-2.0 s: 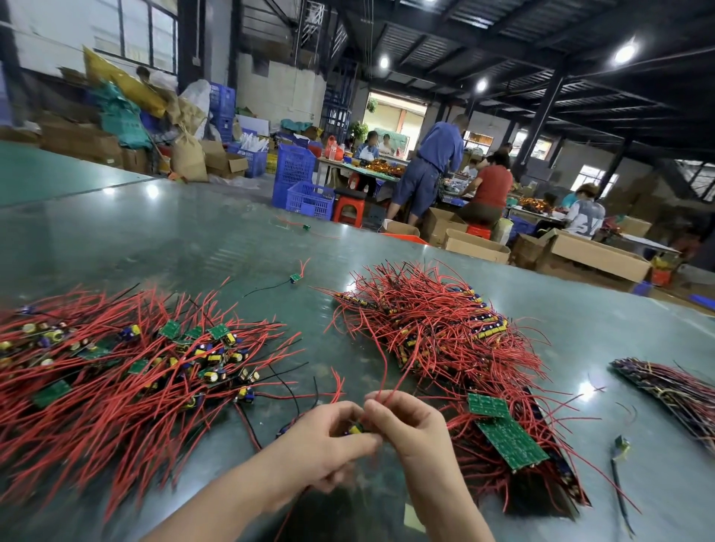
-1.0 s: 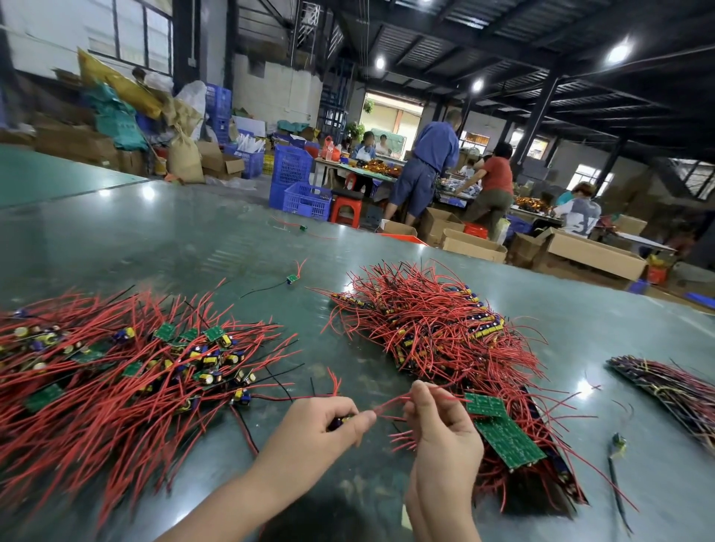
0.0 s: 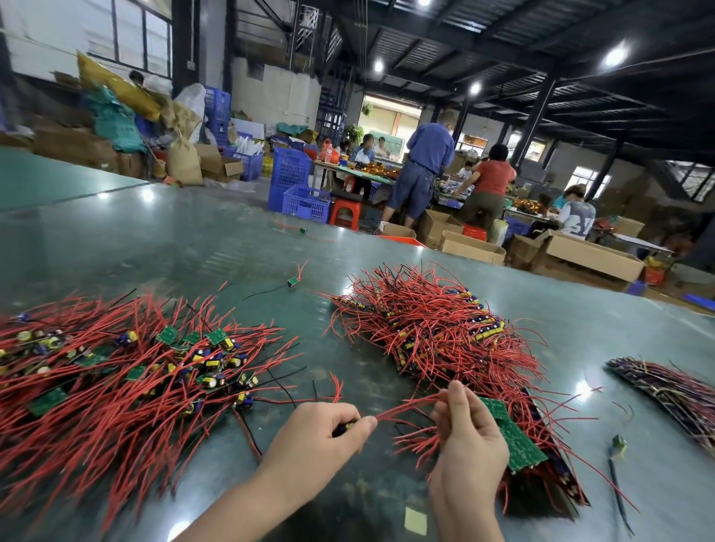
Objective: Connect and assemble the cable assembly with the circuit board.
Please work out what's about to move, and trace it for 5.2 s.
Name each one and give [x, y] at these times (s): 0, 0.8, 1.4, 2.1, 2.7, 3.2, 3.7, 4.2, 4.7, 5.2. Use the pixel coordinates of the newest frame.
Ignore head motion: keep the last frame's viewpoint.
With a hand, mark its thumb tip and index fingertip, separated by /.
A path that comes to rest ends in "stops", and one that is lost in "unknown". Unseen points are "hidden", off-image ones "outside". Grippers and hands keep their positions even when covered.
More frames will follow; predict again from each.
small circuit board with red and black wires: [342, 427] [341, 406] [375, 406] [367, 404] [379, 395] [323, 379] [346, 409] [361, 418] [328, 417] [326, 430]
left hand: [377, 415]/[350, 451] [334, 367]/[368, 385] [371, 414]/[381, 435] [355, 408]/[368, 429] [357, 401]/[358, 384] [325, 364]/[344, 370] [355, 385]/[351, 394] [367, 417]/[365, 412] [350, 416]/[344, 414] [361, 408]/[354, 442]
right hand: [452, 385]/[453, 385] [387, 386]/[369, 375] [381, 391]/[374, 389] [369, 397]/[367, 393] [374, 394]/[382, 388] [348, 422]/[332, 393] [371, 396]/[363, 385] [364, 401]/[352, 407] [361, 401]/[359, 411] [360, 409]/[364, 409]

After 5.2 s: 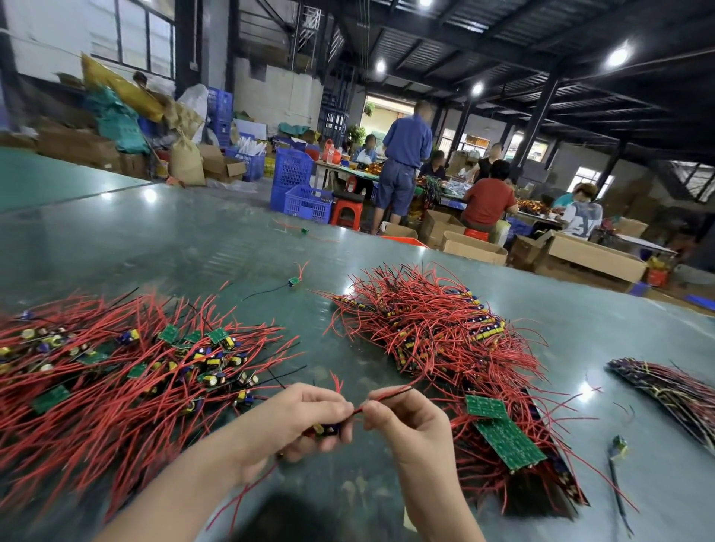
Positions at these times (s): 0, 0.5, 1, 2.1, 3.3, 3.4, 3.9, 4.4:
small circuit board with red and black wires: [325, 428] [290, 443] [313, 406] [320, 418] [323, 403] [348, 408] [362, 410] [353, 419]
left hand: [360, 407]/[352, 440] [346, 403]/[331, 437] [345, 403]/[326, 411] [357, 410]/[332, 425] [354, 408]/[368, 402] [358, 415]/[366, 410] [374, 407]/[356, 437] [361, 410]/[345, 443]
right hand: [359, 407]/[363, 408] [365, 398]/[371, 402] [406, 385]/[409, 377] [409, 380]/[384, 369] [397, 387]/[383, 382] [401, 385]/[389, 377] [372, 394]/[371, 392] [413, 387]/[406, 381]

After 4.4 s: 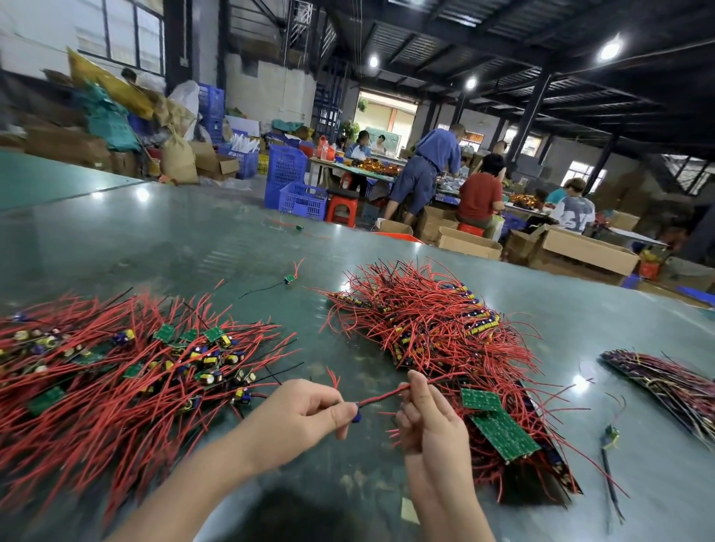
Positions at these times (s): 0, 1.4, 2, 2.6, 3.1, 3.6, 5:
small circuit board with red and black wires: hidden [302, 416] [358, 387] [362, 392] [363, 387] [378, 386] [360, 418]
small circuit board with red and black wires: hidden [293, 414] [344, 381] [346, 388] [346, 384] [317, 394] hidden
left hand: [359, 405]/[343, 438] [307, 415]/[315, 405] [341, 394]/[347, 375] [345, 403]/[354, 385] [346, 394]/[352, 368] [305, 407]/[327, 387] [358, 432]/[366, 412]
right hand: [409, 381]/[403, 376] [336, 442]/[311, 437] [349, 396]/[346, 386] [351, 403]/[342, 408] [353, 398]/[346, 388] [381, 381]/[364, 380] [356, 398]/[355, 389]

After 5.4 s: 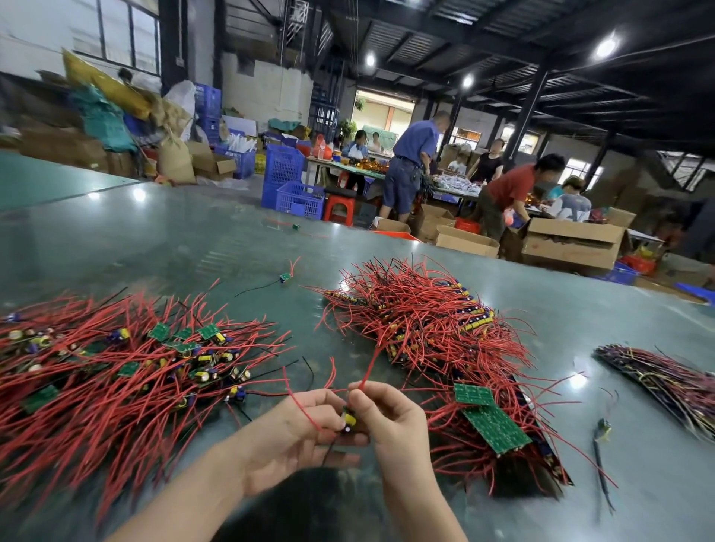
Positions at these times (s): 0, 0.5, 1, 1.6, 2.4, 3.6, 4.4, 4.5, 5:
small circuit board with red and black wires: [346, 421] [345, 429] [333, 446] [338, 442] [326, 378] [346, 420] [326, 405] [331, 410] [338, 414]
left hand: [352, 435]/[359, 419] [361, 419]/[364, 436] [361, 435]/[359, 455] [354, 450]/[350, 464] [327, 398]/[330, 370] [344, 417]/[347, 404] [336, 385]/[324, 397] [340, 389]/[328, 401] [348, 378]/[353, 421]
right hand: [345, 396]/[344, 395] [354, 394]/[359, 390] [410, 370]/[407, 373] [431, 369]/[425, 371] [335, 398]/[337, 372] [373, 383]/[359, 373] [368, 383]/[367, 363] [351, 387]/[348, 374] [361, 382]/[357, 376]

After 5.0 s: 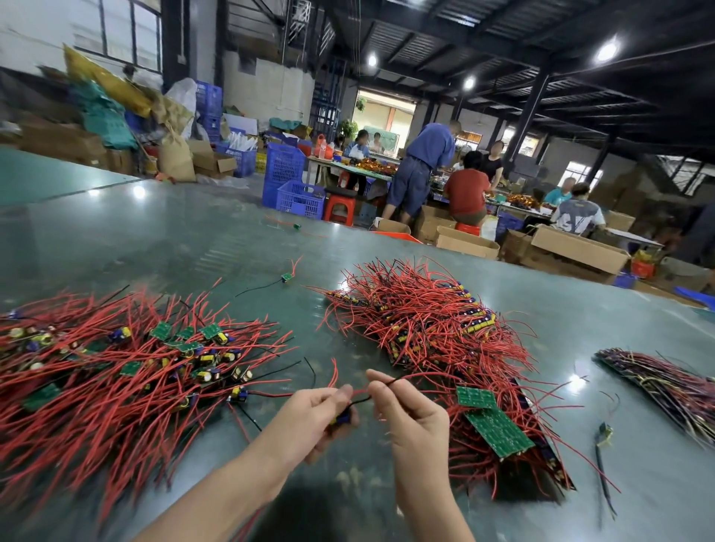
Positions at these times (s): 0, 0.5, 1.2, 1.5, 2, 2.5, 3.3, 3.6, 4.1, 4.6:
small circuit board with red and black wires: [341, 417] [323, 411] [319, 413] [312, 414] [310, 409] [315, 405] [317, 408] [318, 411] [320, 398] [310, 402]
left hand: [351, 380]/[356, 424] [357, 397]/[334, 418] [353, 399]/[339, 407] [344, 395]/[316, 419] [349, 410]/[355, 426] [345, 400]/[346, 420] [355, 409]/[352, 378] [352, 404]/[353, 387] [341, 394]/[348, 405] [339, 392]/[307, 416]
right hand: [364, 385]/[360, 379] [372, 385]/[363, 382] [403, 379]/[392, 372] [395, 378]/[389, 370] [411, 379]/[408, 368] [392, 377]/[377, 378] [371, 386]/[366, 383] [368, 387]/[365, 386] [374, 388]/[372, 385] [357, 390]/[358, 385]

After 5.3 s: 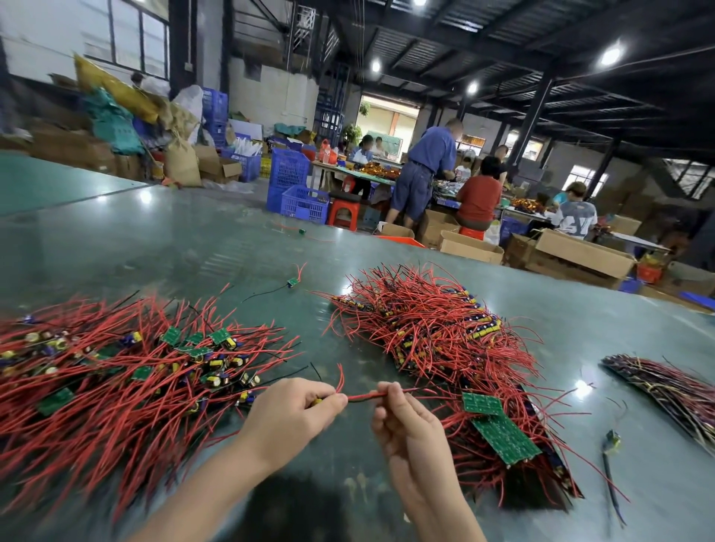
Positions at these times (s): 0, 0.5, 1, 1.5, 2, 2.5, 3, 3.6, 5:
small circuit board with red and black wires: [316, 401] [310, 400] [299, 393] [243, 361] [193, 333] stops
small circuit board with red and black wires: hidden hidden [310, 419] [310, 419] [323, 408] [346, 397] [352, 417] [354, 428] [333, 420]
left hand: [347, 396]/[324, 429] [339, 396]/[304, 415] [326, 385]/[293, 406] [243, 353]/[242, 310] [322, 416]/[329, 398] [363, 418]/[354, 397] [363, 441]/[371, 422] [369, 419]/[373, 433] [349, 398]/[326, 439]
right hand: [384, 393]/[372, 391] [419, 381]/[405, 378] [410, 381]/[397, 374] [352, 416]/[336, 408] [337, 422]/[342, 411] [350, 386]/[349, 383] [354, 400]/[352, 398] [356, 396]/[352, 390] [408, 370]/[411, 368]

